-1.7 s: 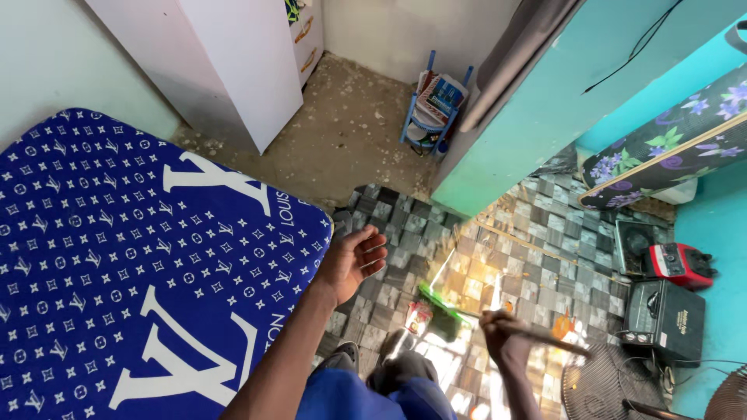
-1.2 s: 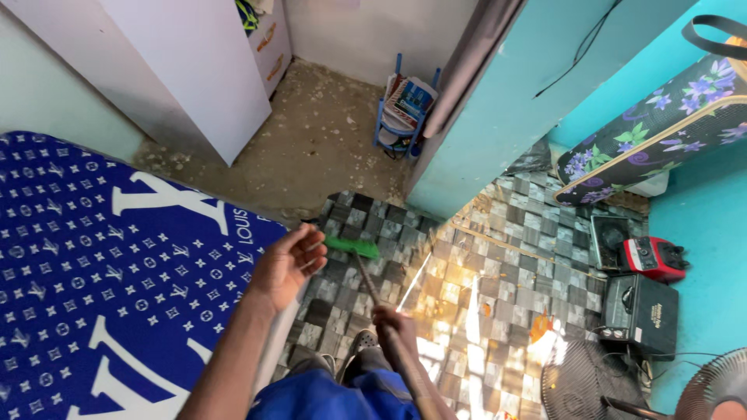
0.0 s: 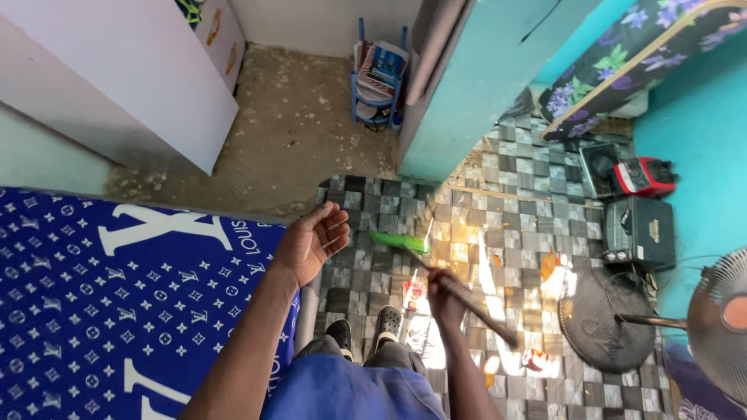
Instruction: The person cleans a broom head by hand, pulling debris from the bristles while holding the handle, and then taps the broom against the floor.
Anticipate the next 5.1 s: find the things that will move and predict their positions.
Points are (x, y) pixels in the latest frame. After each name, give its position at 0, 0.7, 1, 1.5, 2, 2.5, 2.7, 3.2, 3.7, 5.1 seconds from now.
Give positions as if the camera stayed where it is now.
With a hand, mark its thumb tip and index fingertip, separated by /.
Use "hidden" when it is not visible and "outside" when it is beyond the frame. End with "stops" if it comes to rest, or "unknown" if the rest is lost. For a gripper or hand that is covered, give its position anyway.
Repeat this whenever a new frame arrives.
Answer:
green broom with wooden handle: (428, 268) (377, 250) (368, 274) (395, 231) (484, 250) (424, 255) (460, 280) (450, 279) (485, 362) (577, 315)
left hand: (327, 211)/(335, 215) (227, 216)/(239, 219) (235, 218)/(246, 219) (259, 184)/(267, 186) (341, 170)/(349, 173) (379, 141)/(389, 152) (339, 138)/(348, 147) (377, 158)/(385, 166) (423, 160)/(430, 167) (481, 196)/(484, 204)
right hand: (444, 274)/(439, 271) (375, 257)/(369, 258) (349, 297)/(351, 293) (397, 244)/(387, 246) (490, 267)/(475, 261) (429, 265)/(420, 274) (461, 292)/(454, 288) (447, 295)/(452, 298) (500, 381)/(495, 381) (589, 291)/(582, 299)

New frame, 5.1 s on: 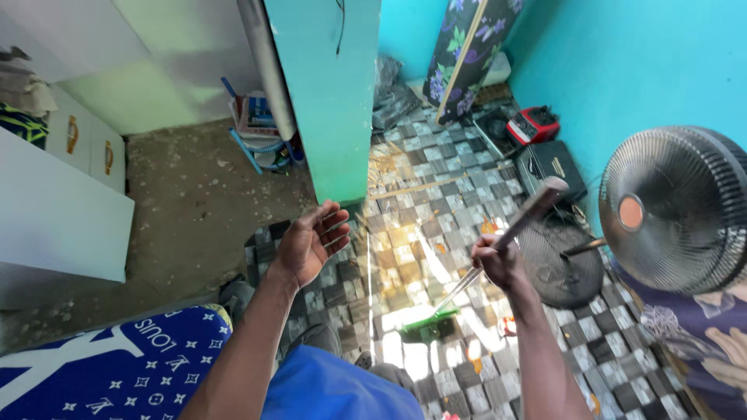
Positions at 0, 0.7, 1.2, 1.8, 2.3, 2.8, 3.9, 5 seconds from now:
green broom with wooden handle: (476, 272) (417, 246) (415, 280) (512, 242) (516, 306) (538, 247) (513, 102) (545, 79)
left hand: (324, 208)/(334, 213) (315, 214)/(324, 217) (306, 205)/(316, 208) (351, 195)/(359, 199) (373, 191)/(381, 198) (384, 174)/(392, 180) (411, 58)/(418, 66) (442, 60)/(445, 67)
right hand: (476, 245)/(474, 256) (428, 233)/(419, 239) (420, 278)/(415, 286) (531, 206)/(518, 217) (520, 276)/(514, 291) (546, 211)/(536, 232) (517, 60)/(511, 82) (562, 51)/(555, 75)

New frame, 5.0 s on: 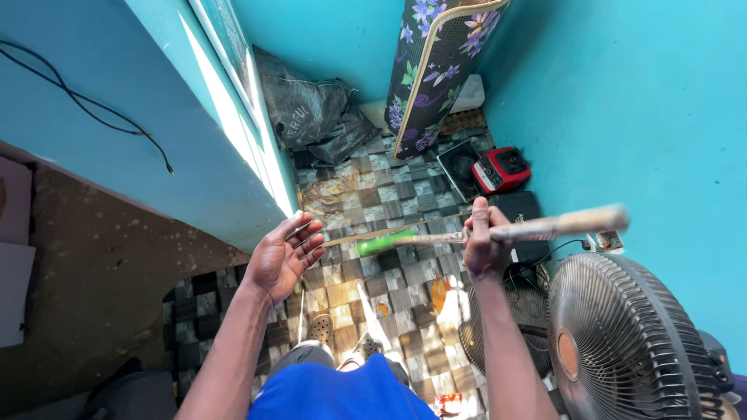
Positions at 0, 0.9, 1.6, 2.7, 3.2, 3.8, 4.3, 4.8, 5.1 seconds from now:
green broom with wooden handle: (455, 238) (523, 346) (438, 212) (398, 104) (427, 150) (425, 101) (348, 114) (350, 146) (388, 183)
left hand: (295, 216)/(307, 218) (371, 209)/(381, 212) (296, 171)/(307, 175) (292, 79)/(303, 82) (304, 77)/(311, 81) (301, 92)/(308, 98) (241, 123)/(254, 126) (227, 158)/(243, 162) (243, 134)/(260, 135)
right hand: (480, 203)/(471, 231) (548, 310)/(534, 334) (459, 181)/(449, 211) (406, 101)/(405, 113) (446, 165)/(451, 167) (441, 91)/(434, 104) (346, 104)/(346, 112) (357, 128)/(355, 140) (387, 151)/(386, 166)

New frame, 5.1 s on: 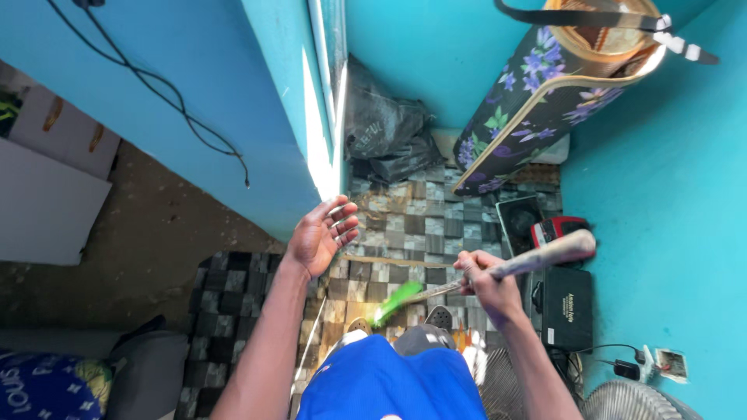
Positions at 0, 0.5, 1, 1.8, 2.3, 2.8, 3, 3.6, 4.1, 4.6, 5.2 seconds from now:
green broom with wooden handle: (455, 285) (472, 235) (608, 300) (581, 357) (584, 371) (613, 400) outside (621, 419) outside outside outside
left hand: (330, 196)/(344, 197) (365, 211)/(374, 211) (480, 209)/(479, 212) (441, 217)/(448, 223) (452, 221)/(455, 227) (520, 257)/(515, 259) (551, 271)/(546, 273) (544, 271)/(541, 274) (520, 282)/(519, 286) (484, 304)/(485, 306) (476, 396)/(480, 390)
right hand: (465, 252)/(458, 265) (481, 247)/(474, 251) (627, 304)/(616, 308) (623, 362)/(604, 359) (653, 371)/(623, 362) (635, 413)/(620, 407) outside outside outside outside outside

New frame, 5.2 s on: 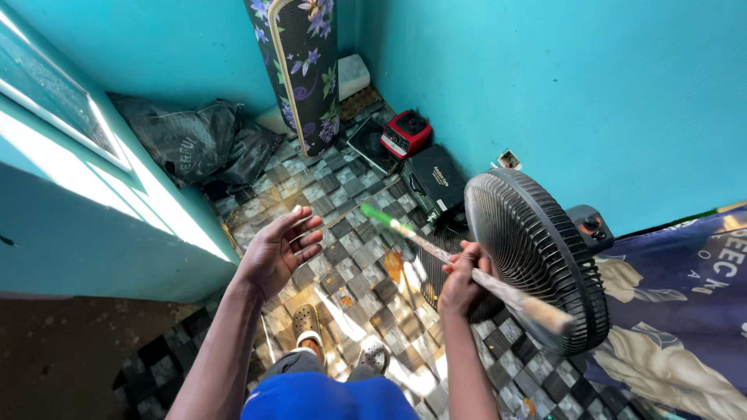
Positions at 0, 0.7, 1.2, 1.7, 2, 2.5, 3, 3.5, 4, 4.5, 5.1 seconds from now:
green broom with wooden handle: (440, 253) (445, 264) (435, 357) (372, 261) (356, 305) (373, 294) (352, 330) outside outside outside outside
left hand: (293, 211)/(308, 211) (287, 195)/(303, 198) (286, 184)/(298, 192) (221, 196)/(241, 200) (197, 222)/(220, 221) (181, 302)/(207, 292) (120, 375)/(158, 357) outside outside outside outside
right hand: (478, 243)/(467, 242) (477, 261)/(465, 261) (477, 348)/(463, 346) (394, 247)/(384, 251) (366, 263)/(363, 277) (374, 260)/(374, 271) (365, 317)/(362, 318) (379, 411)/(376, 417) (293, 409)/(296, 412) outside outside

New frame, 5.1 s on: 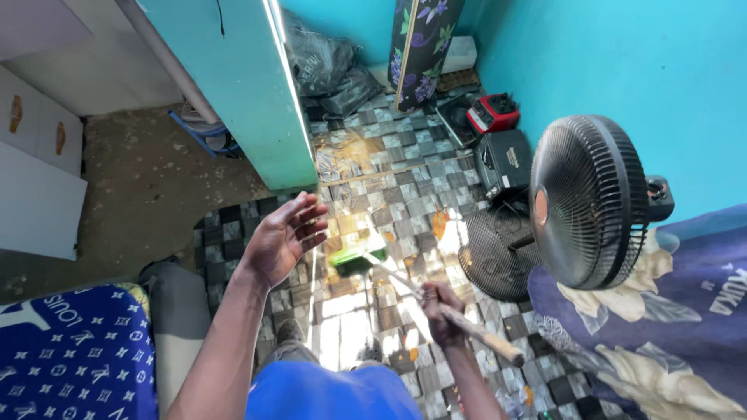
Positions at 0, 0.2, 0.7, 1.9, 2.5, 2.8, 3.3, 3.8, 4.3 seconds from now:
green broom with wooden handle: (417, 291) (428, 299) (392, 299) (388, 235) (479, 306) (460, 296) (379, 327) (291, 307) (286, 327)
left hand: (298, 193)/(312, 197) (301, 197)/(317, 200) (219, 217)/(240, 221) (189, 248)/(209, 249) (266, 264)/(283, 262) (283, 270)/(298, 269) (199, 291)/(220, 287) (112, 326)/(139, 317) (89, 336)/(118, 330)
right hand: (427, 286)/(422, 288) (438, 297)/(434, 300) (414, 304)/(406, 303) (404, 203)/(399, 219) (490, 280)/(492, 300) (469, 262)/(469, 282) (377, 301)/(380, 314) (283, 274)/(298, 273) (280, 330)/(278, 330)

